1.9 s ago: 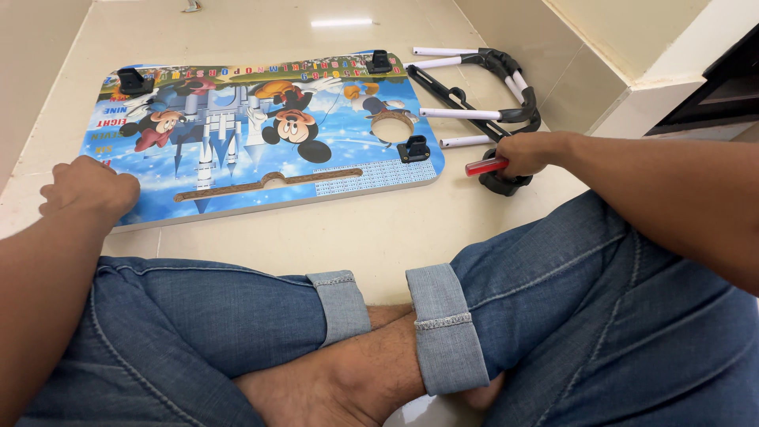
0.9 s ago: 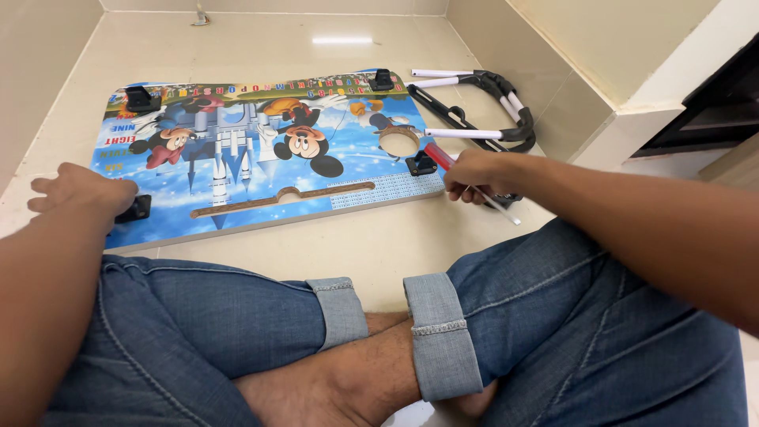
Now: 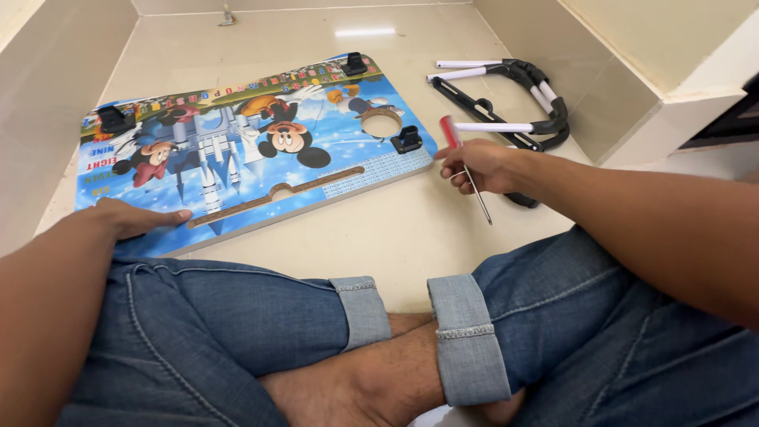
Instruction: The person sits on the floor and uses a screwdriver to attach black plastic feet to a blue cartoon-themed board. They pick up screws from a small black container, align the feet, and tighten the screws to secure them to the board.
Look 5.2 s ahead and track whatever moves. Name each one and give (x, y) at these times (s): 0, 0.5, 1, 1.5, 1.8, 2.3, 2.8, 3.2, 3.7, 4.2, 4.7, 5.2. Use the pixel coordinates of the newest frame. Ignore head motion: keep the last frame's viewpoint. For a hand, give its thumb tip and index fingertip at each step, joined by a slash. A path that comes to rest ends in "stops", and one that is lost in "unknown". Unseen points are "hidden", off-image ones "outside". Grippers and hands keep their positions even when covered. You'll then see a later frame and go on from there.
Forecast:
blue cartoon board: (251, 154) (253, 153) (258, 148) (260, 143) (269, 149) (278, 149) (294, 155) (309, 154) (308, 138) (298, 115) (321, 126) (337, 132)
red-handled screwdriver: (464, 165) (464, 170) (462, 172) (460, 174) (456, 176) (453, 186) (452, 188) (452, 192) (449, 190) stops
left hand: (188, 222)/(129, 221) (274, 237)/(244, 213) (276, 220)/(245, 206) (259, 224)/(221, 207) (289, 229)/(254, 218) (216, 207)/(175, 234) (276, 228)/(227, 252) (278, 269)/(263, 244) (299, 238)/(290, 211) (305, 196)/(284, 182) (366, 205)/(362, 195) (272, 162)/(252, 155)
right hand: (446, 163)/(436, 160) (445, 169)/(436, 168) (443, 171)/(432, 171) (440, 173)/(431, 171) (437, 177)/(427, 175) (432, 189)/(422, 187) (430, 192)/(419, 187) (431, 197)/(420, 191) (429, 195)/(420, 185) (429, 189)/(421, 179) (421, 189)/(411, 183) (422, 198)/(424, 204)

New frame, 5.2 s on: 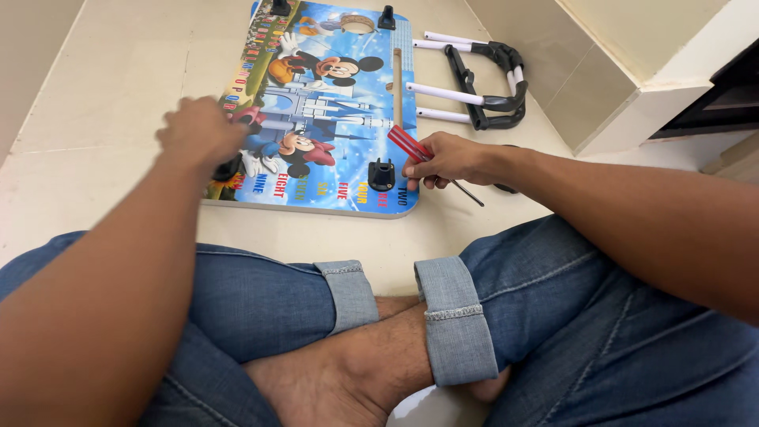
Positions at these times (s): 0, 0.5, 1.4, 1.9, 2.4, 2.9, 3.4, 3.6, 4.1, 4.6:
blue cartoon board: (318, 104) (323, 114) (308, 118) (299, 119) (290, 118) stops
red-handled screwdriver: (433, 164) (439, 168) (448, 167) (446, 168) (418, 159) (413, 162) (413, 170) (413, 166) (413, 163) (419, 97)
small metal screw: hidden hidden hidden hidden hidden hidden (340, 134) (345, 133) (350, 142) (361, 166)
left hand: (247, 135)/(225, 127) (259, 169)/(229, 157) (226, 216)/(218, 190) (225, 211)/(205, 193) (393, 165)/(380, 129) (385, 166)/(381, 152) (338, 133)/(339, 128) (344, 137)/(340, 135) (353, 143)/(352, 142) (358, 170)/(356, 165)
right hand: (407, 175)/(408, 182) (413, 175)/(418, 181) (423, 159)/(436, 163) (422, 164)/(419, 170) (389, 164)/(396, 165) (381, 149)/(385, 157) (384, 171)/(385, 171) (382, 166)/(384, 167) (381, 157)/(384, 157) (425, 62)/(421, 65)

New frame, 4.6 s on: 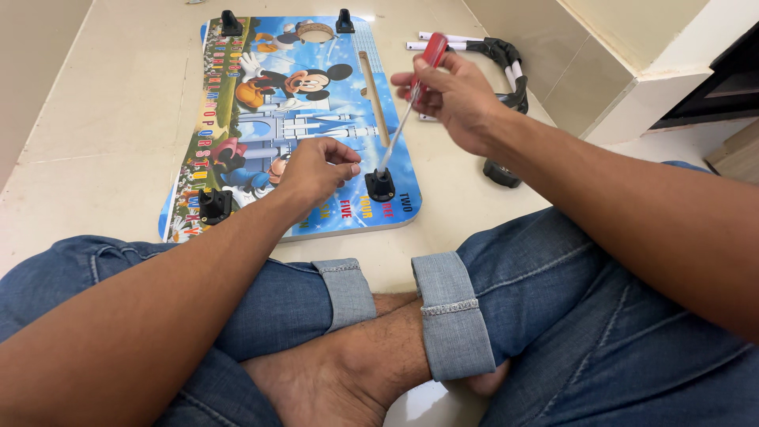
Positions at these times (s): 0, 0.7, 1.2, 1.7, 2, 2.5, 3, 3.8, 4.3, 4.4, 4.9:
red-handled screwdriver: (414, 95) (392, 96) (387, 100) (374, 106) (380, 97) (362, 94) (362, 95) (358, 99) (367, 95) (367, 95) (367, 108)
small metal screw: (358, 165) (358, 167) (357, 168) (367, 175) (364, 168) (362, 164) (361, 161) (356, 147) (358, 146) (359, 146) hidden
left hand: (356, 170)/(354, 165) (360, 172)/(357, 165) (356, 176)/(354, 169) (365, 180)/(361, 177) (362, 172)/(362, 166) (357, 165)/(363, 158) (356, 157)/(360, 148) (365, 84)/(364, 75) (361, 117)/(367, 107) (349, 148)/(356, 133) (351, 160)/(361, 149)
right hand: (418, 60)/(415, 63) (395, 73)/(399, 56) (387, 86)/(385, 54) (379, 93)/(377, 31) (382, 75)/(398, 21) (356, 83)/(371, 32) (357, 86)/(373, 40) (370, 57)/(379, 37) (371, 55)/(381, 51) (371, 58)/(383, 52) (370, 78)/(381, 66)

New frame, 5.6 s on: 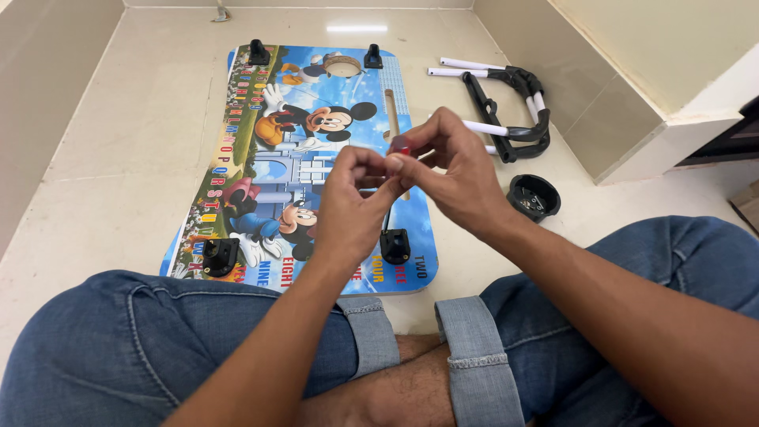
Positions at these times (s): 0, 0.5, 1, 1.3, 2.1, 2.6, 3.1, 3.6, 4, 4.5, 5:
left hand: (410, 174)/(386, 163) (404, 188)/(395, 161) (404, 178)/(406, 166) (412, 184)/(398, 167) (410, 185)/(404, 170) (414, 189)/(401, 170) (413, 195)/(402, 172) (404, 180)/(402, 167) (407, 183)/(404, 170) stops
right hand: (393, 160)/(411, 147) (405, 149)/(396, 141) (407, 150)/(391, 142) (398, 158)/(411, 149) (402, 157)/(400, 145) (397, 163)/(410, 150) (401, 163)/(412, 148) (407, 154)/(398, 142) (406, 157)/(398, 144) (404, 156)/(393, 144) (399, 162)/(405, 149)

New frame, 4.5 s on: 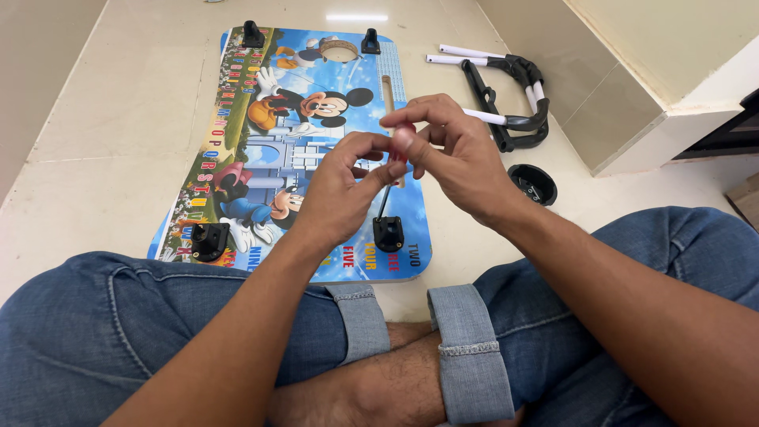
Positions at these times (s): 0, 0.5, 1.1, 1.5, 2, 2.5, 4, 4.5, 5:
left hand: (405, 169)/(399, 152) (406, 167)/(399, 154) (411, 167)/(392, 150) (407, 164)/(389, 146) (406, 163)/(403, 151) (409, 162)/(393, 147) (412, 157)/(404, 147) stops
right hand: (401, 138)/(390, 126) (396, 145)/(403, 132) (394, 148)/(403, 133) (408, 133)/(390, 125) (398, 142)/(388, 123) (395, 150)/(407, 135) (408, 138)/(390, 125) (399, 144)/(399, 134) (402, 144)/(400, 129)

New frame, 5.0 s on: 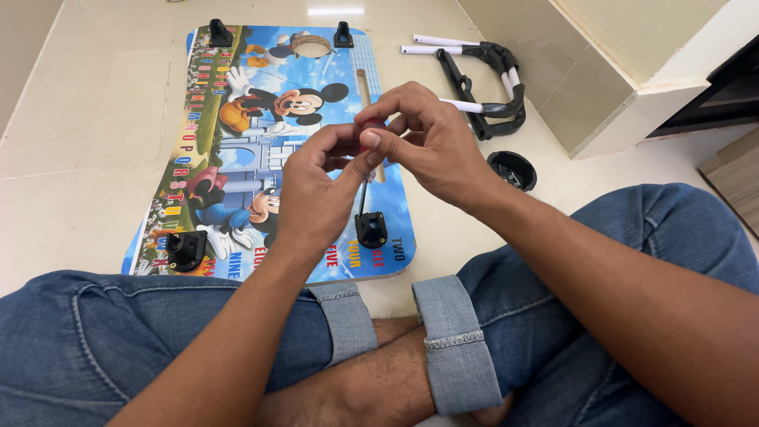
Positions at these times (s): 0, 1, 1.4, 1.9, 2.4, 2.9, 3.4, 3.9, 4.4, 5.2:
red-handled screwdriver: (368, 167) (365, 172) (367, 172) (366, 173) (363, 148) (304, 135) (297, 137) stops
small black screw container: (511, 173) (511, 173) (511, 173) (511, 173) (511, 173) (511, 173) (471, 171) stops
left hand: (383, 151)/(373, 137) (384, 156)/(366, 151) (385, 155)/(370, 143) (374, 154)/(374, 138) (369, 163)/(362, 146) (306, 129)/(298, 128) (299, 124)/(293, 128) stops
right hand: (367, 138)/(365, 123) (364, 144)/(362, 126) (365, 145)/(363, 125) (362, 141)/(379, 125) (378, 113)/(376, 91) (497, 151)/(500, 153) (478, 167)/(466, 170) (479, 167)/(474, 161) (468, 165)/(469, 166) (474, 160)/(473, 162)

